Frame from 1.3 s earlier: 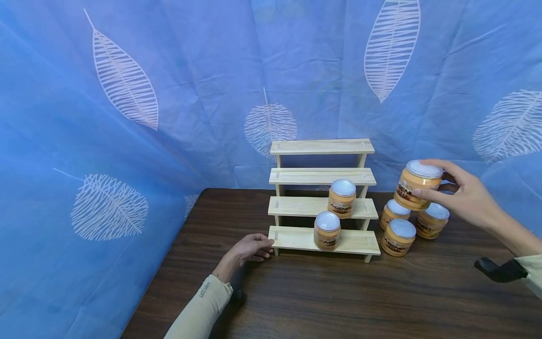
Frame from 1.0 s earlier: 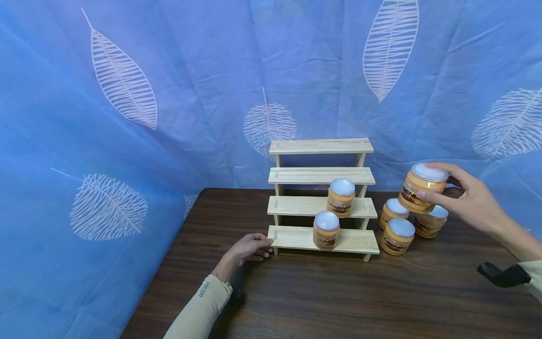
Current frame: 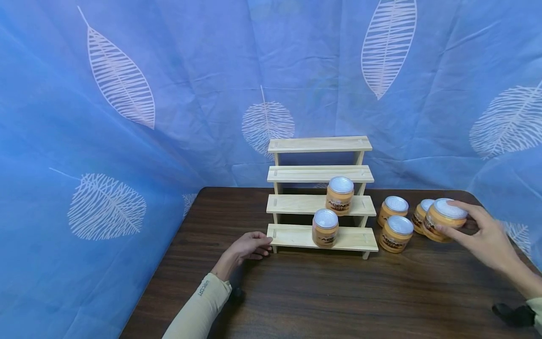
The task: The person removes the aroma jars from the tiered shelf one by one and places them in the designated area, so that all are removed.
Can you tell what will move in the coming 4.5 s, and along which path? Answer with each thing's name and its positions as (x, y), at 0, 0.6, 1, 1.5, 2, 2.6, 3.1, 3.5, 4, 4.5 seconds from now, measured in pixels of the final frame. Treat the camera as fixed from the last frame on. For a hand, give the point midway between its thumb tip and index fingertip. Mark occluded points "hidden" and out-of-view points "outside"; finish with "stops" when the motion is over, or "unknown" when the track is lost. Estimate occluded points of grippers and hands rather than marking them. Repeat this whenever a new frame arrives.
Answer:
orange jar with silver lid: (444, 220) (438, 233) (435, 238) stops
right hand: (450, 214) (444, 226) (441, 232) (439, 233) (439, 234) (446, 225) (423, 196) (373, 191) (353, 190) (347, 191)

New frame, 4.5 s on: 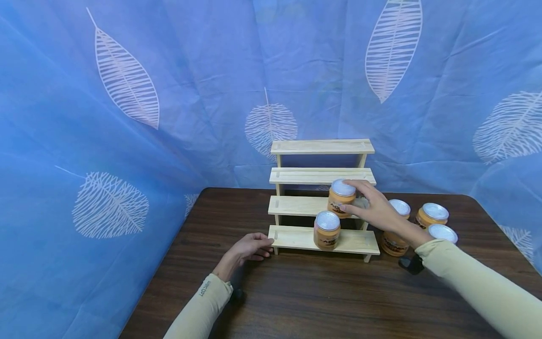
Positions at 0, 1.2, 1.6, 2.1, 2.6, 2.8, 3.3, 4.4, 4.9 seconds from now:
orange jar with silver lid: (342, 199) (342, 199) (342, 198) (342, 198) (345, 201) (348, 202) (359, 199) (410, 211) (416, 228)

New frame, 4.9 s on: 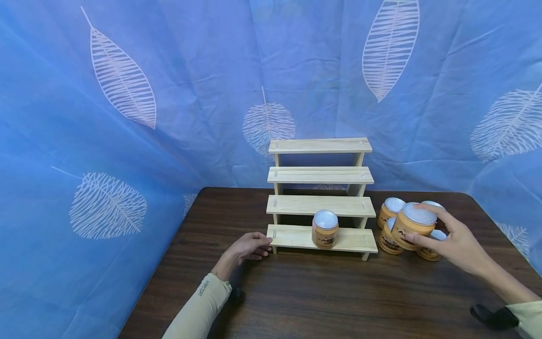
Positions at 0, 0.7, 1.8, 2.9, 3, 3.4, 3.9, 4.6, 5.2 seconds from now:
orange jar with silver lid: (413, 226) (405, 250) (398, 262) stops
right hand: (419, 219) (411, 243) (403, 257) (402, 258) (402, 258) (402, 257) (407, 253) (385, 217) (335, 217)

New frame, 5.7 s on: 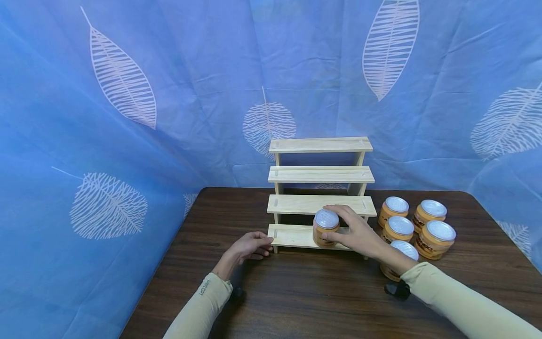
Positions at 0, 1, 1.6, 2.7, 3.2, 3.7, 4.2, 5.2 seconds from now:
orange jar with silver lid and pink patch: (326, 228) (325, 229) (326, 229) (327, 229) (335, 220) (358, 211) (388, 208) (454, 229)
right hand: (330, 221) (327, 224) (327, 224) (328, 223) (338, 215) (361, 205) (392, 202) (458, 221)

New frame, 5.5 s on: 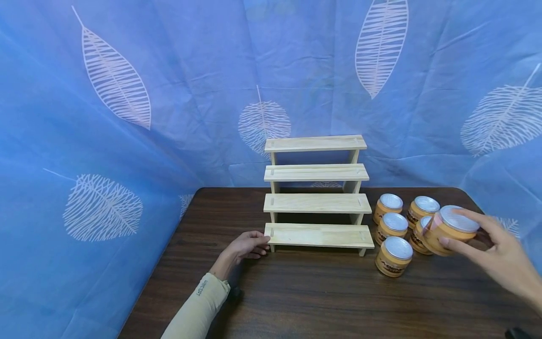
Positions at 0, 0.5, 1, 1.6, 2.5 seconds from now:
orange jar with silver lid and pink patch: (450, 231) (454, 243) (449, 254) (442, 261) (439, 263)
right hand: (453, 223) (458, 233) (453, 244) (446, 253) (442, 257)

